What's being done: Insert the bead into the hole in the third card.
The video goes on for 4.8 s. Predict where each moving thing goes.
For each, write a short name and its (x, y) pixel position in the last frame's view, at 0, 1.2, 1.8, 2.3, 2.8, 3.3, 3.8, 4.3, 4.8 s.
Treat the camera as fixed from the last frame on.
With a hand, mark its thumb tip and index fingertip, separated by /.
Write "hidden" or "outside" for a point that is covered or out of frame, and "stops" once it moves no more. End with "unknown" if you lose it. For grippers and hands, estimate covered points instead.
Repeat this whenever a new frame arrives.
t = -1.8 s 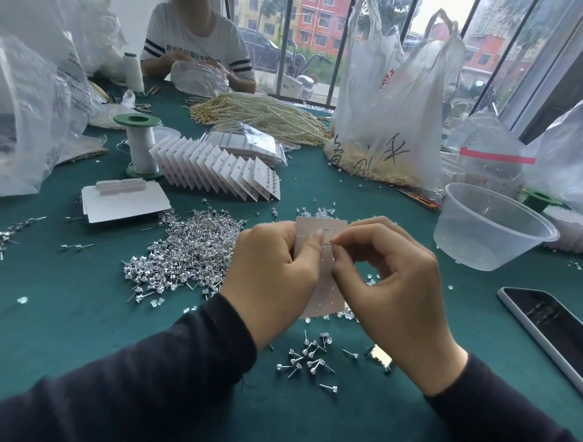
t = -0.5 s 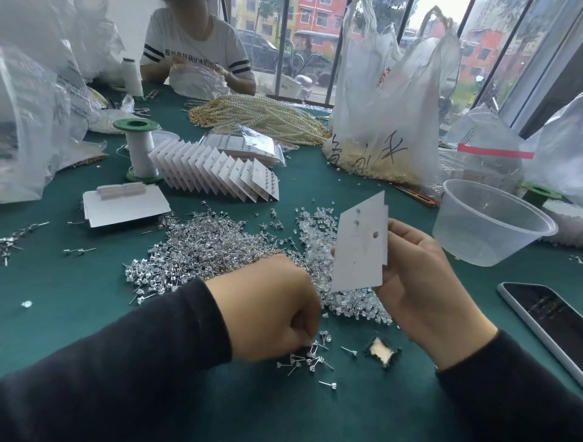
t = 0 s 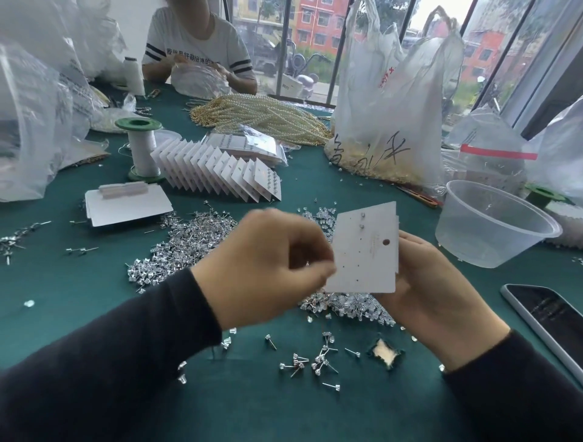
white earring display card: (364, 250) (338, 247) (316, 253) (312, 263) (307, 263) (306, 261) (310, 259) (308, 260) (362, 232)
left hand: (333, 269)/(337, 275) (351, 265)/(356, 240) (322, 254)/(314, 250) (305, 250)/(304, 256) (308, 247)/(309, 267) (306, 245)/(303, 266) (309, 245)/(305, 266) (317, 246)/(303, 266) (280, 343)/(272, 328)
right hand: (366, 238)/(337, 228) (344, 251)/(342, 241) (393, 260)/(387, 260) (377, 252)/(375, 254) (321, 256)/(321, 258) (316, 257)/(313, 261) (320, 256)/(321, 258) (321, 256)/(319, 260) (352, 231)/(350, 225)

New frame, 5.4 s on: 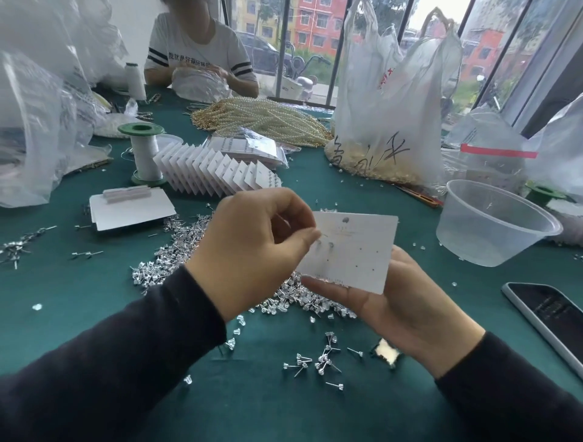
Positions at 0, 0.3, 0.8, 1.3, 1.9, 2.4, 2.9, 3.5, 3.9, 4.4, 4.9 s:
white earring display card: (348, 252) (350, 255) (352, 238) (346, 233) (309, 240) (303, 240) (316, 252) (314, 253) (313, 254) (314, 251) (324, 245)
silver rhinestone stud: (319, 234) (335, 246) (342, 242) hidden hidden hidden hidden hidden hidden hidden hidden
left hand: (322, 234)/(320, 233) (332, 251)/(330, 245) (342, 245)/(342, 239) (379, 268)/(356, 235) (299, 240)/(311, 243) (297, 238)/(303, 243) (314, 254)/(330, 259) (318, 253)/(331, 259) (319, 253)/(329, 264) (318, 254)/(330, 265) (353, 240)/(341, 267)
right hand: (330, 262)/(306, 233) (328, 264)/(307, 235) (359, 245)/(321, 226) (338, 242)/(343, 240) (387, 218)/(379, 206) (380, 278)/(377, 278) (324, 253)/(324, 254) (324, 253)/(323, 252) (323, 257)/(318, 257) (327, 255)/(327, 256) (334, 249)/(333, 252)

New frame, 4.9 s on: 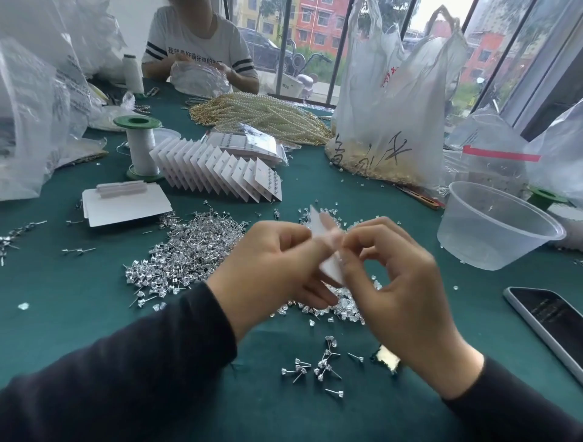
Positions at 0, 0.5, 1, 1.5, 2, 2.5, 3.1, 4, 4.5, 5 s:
white earring display card: (326, 246) (372, 231) (370, 228) (373, 239) (349, 265) (350, 267) (349, 262) (322, 248) (309, 233) (323, 246)
silver rhinestone stud: (356, 357) (361, 361) (379, 311) (353, 233) (348, 230) (342, 230) (342, 238) hidden hidden hidden
left hand: (357, 242)/(344, 270) (381, 349)/(382, 346) (377, 316)/(374, 320) (352, 245)/(368, 241) (350, 238)/(360, 240) (340, 234)/(352, 236) (345, 240)/(336, 245) (301, 235)/(308, 251) (291, 221)/(297, 237) (306, 235)/(311, 251)
right hand: (336, 250)/(335, 254) (374, 228)/(366, 226) (369, 234)/(357, 228) (366, 238)/(335, 228) (345, 259)/(315, 244) (349, 262)/(313, 244) (343, 260)/(313, 251) (372, 231)/(368, 219) (371, 271)/(366, 271) (373, 246)/(372, 244)

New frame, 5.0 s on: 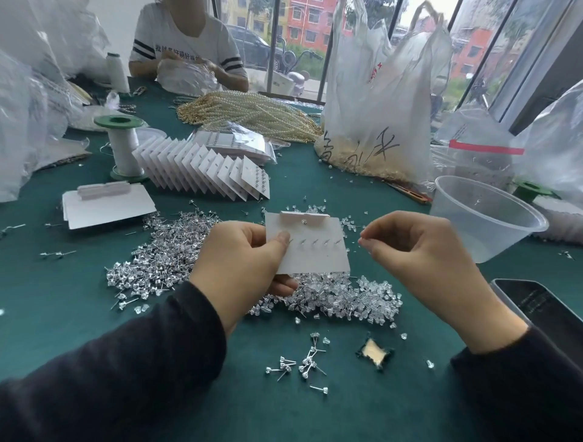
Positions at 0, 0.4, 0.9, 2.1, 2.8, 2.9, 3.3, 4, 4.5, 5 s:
white earring display card: (307, 243) (318, 255) (313, 257) (308, 256) (304, 252) (327, 243) (365, 232) (354, 253) (357, 254) (343, 275)
silver rhinestone stud: (314, 337) (314, 337) (314, 337) (314, 337) (314, 337) (314, 337) (314, 338) (318, 278) (327, 297) (316, 230)
left hand: (290, 233)/(295, 249) (305, 244)/(308, 264) (303, 243)/(304, 267) (310, 237)/(305, 265) (317, 234)/(303, 277) (314, 212)/(322, 260) (327, 327)/(331, 325) (323, 285)/(318, 286) (330, 296)/(330, 299) (318, 230)/(320, 230)
right hand: (358, 242)/(357, 240) (314, 250)/(314, 246) (311, 253)/(309, 251) (315, 256)/(312, 258) (312, 260)/(313, 262) (329, 242)/(328, 243) (374, 221)/(366, 214) (364, 234)/(334, 227) (352, 236)/(317, 233) (323, 269)/(296, 248)

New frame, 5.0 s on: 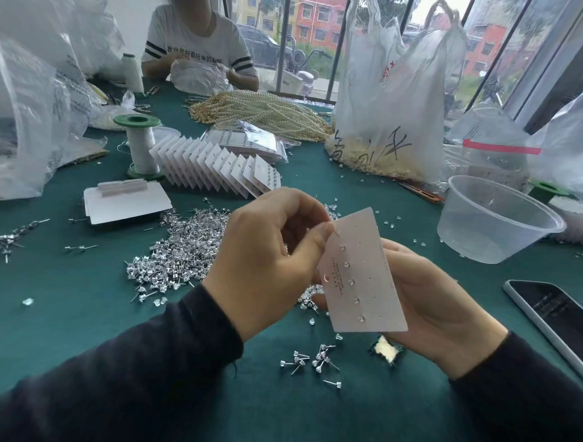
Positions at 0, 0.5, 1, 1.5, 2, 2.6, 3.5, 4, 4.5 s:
white earring display card: (359, 272) (360, 274) (336, 266) (348, 256) (331, 249) (315, 239) (322, 254) stops
left hand: (334, 228)/(336, 227) (329, 228)/(330, 229) (332, 230)/(338, 249) (341, 248)/(340, 259) (306, 231)/(316, 242) (295, 227)/(300, 237) (303, 240)/(306, 254) (307, 238)/(318, 258) (306, 235)/(315, 256)
right hand: (339, 265)/(312, 244) (349, 263)/(314, 244) (338, 251)/(335, 250) (342, 245)/(341, 243) (410, 206)/(402, 194) (378, 233)/(373, 227) (343, 212)/(345, 207) (312, 240)/(312, 240) (316, 236)/(312, 237)

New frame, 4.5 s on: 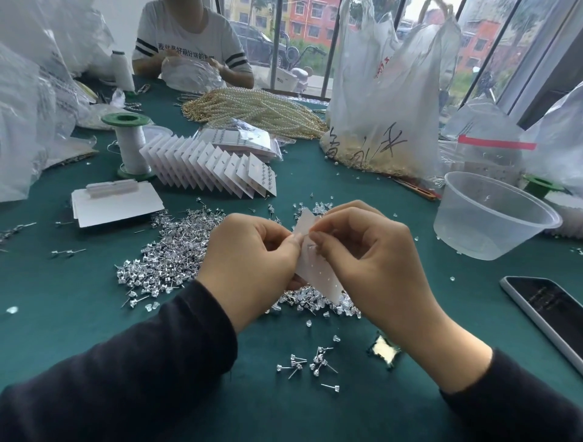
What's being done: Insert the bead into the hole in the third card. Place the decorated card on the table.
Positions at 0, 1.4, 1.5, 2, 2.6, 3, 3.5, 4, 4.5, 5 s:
white earring display card: (315, 256) (315, 269) (316, 269) (375, 220) (376, 250) (376, 254) (371, 252) (375, 243) (372, 263) (357, 232)
left hand: (302, 235)/(311, 257) (301, 227)/(304, 257) (307, 224)/(302, 259) (314, 282)/(310, 257) (301, 244)/(292, 255) (308, 241)/(281, 256) (308, 258)/(289, 258) (300, 255)/(301, 254) (291, 239)/(287, 249) (125, 290)/(136, 238)
right hand: (312, 236)/(308, 237) (312, 242)/(306, 247) (312, 243)/(307, 247) (374, 188)/(380, 185) (381, 226)/(343, 222) (370, 229)/(339, 232) (370, 229)/(337, 230) (373, 223)/(357, 205) (362, 234)/(350, 218) (375, 195)/(360, 188)

